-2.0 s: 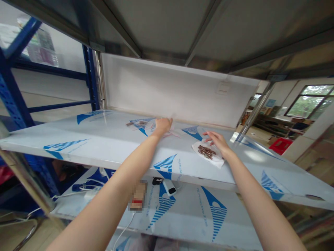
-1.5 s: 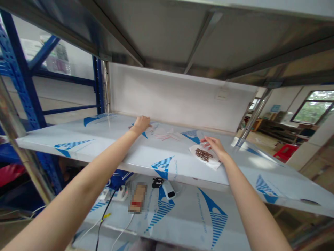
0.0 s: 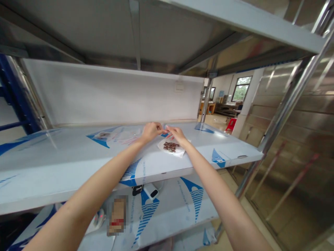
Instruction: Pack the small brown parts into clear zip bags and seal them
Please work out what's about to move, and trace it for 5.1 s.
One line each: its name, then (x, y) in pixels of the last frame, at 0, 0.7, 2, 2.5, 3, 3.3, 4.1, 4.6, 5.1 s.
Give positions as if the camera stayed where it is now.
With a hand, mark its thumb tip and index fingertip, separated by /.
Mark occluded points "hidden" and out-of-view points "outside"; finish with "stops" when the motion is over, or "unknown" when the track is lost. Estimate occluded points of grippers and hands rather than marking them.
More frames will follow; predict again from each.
left hand: (165, 129)/(161, 132) (166, 132)/(165, 136) (164, 129)/(163, 126) (160, 129)/(158, 125) (159, 129)/(157, 125) (160, 130)/(157, 126) (159, 128)/(161, 127) (161, 127)/(162, 127) (164, 135)/(164, 133)
right hand: (165, 126)/(163, 132) (165, 133)/(165, 135) (169, 127)/(166, 124) (167, 128)/(164, 125) (165, 134)/(164, 132) (173, 125)/(169, 123) (169, 134)/(169, 134) (170, 138)/(170, 136) (171, 137)/(170, 135)

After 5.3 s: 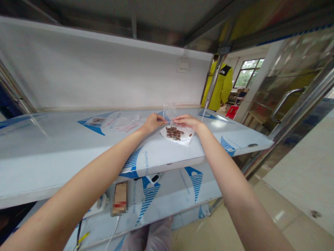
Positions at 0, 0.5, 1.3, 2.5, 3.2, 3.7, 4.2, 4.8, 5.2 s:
small clear zip bag: (170, 113) (168, 112) (169, 114) (161, 117) hidden hidden hidden hidden hidden
small clear zip bag: (95, 122) (95, 122) (95, 122) (95, 122) (95, 122) (92, 122) (88, 122) (158, 117) (168, 123)
left hand: (167, 122)/(166, 123) (164, 119)/(163, 121) (166, 116)/(168, 117) (154, 115)/(156, 109) (103, 124)/(102, 122) (100, 122)/(98, 116) (98, 114)/(92, 115) (157, 112)/(155, 114) (168, 121)/(164, 121)
right hand: (175, 123)/(173, 120) (171, 120)/(170, 114) (172, 115)/(176, 108) (169, 120)/(169, 113) (170, 118)/(168, 115) (170, 120)/(168, 117) (170, 120)/(168, 118) (171, 115)/(168, 116) (167, 117)/(168, 120)

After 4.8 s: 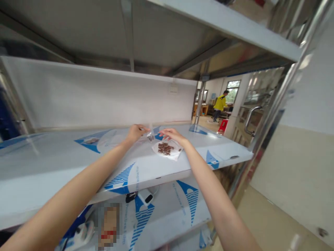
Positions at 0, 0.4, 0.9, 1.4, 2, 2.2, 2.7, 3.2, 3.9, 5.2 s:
small clear zip bag: (151, 135) (159, 139) (158, 138) (161, 139) (161, 139) (161, 138) (162, 133) (159, 135) (161, 136) (163, 134)
left hand: (150, 130)/(148, 131) (160, 138)/(156, 138) (162, 136)/(156, 139) (160, 133)/(161, 137) (159, 134)/(159, 136) (158, 134)/(159, 132) (160, 136)/(155, 128) (155, 136)/(152, 129) (158, 134)/(156, 130) (160, 138)/(159, 140)
right hand: (162, 133)/(160, 133) (158, 134)/(159, 137) (158, 136)/(161, 135) (161, 135)/(163, 136) (164, 138)/(164, 139) (164, 136)/(164, 132) (166, 131)/(166, 126) (166, 130)/(162, 132) (165, 138)/(165, 136) (165, 140)/(168, 138)

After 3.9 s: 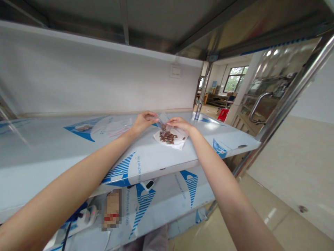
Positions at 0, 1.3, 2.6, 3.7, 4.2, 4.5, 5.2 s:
left hand: (160, 120)/(157, 116) (162, 125)/(160, 127) (161, 123)/(160, 125) (161, 122)/(161, 125) (162, 124)/(163, 126) (163, 119)/(164, 120) (102, 116)/(95, 110)
right hand: (167, 125)/(167, 123) (167, 128)/(170, 125) (164, 125)/(164, 122) (165, 123)/(165, 115) (165, 124)/(168, 117) (165, 126)/(167, 118) (162, 125)/(160, 123)

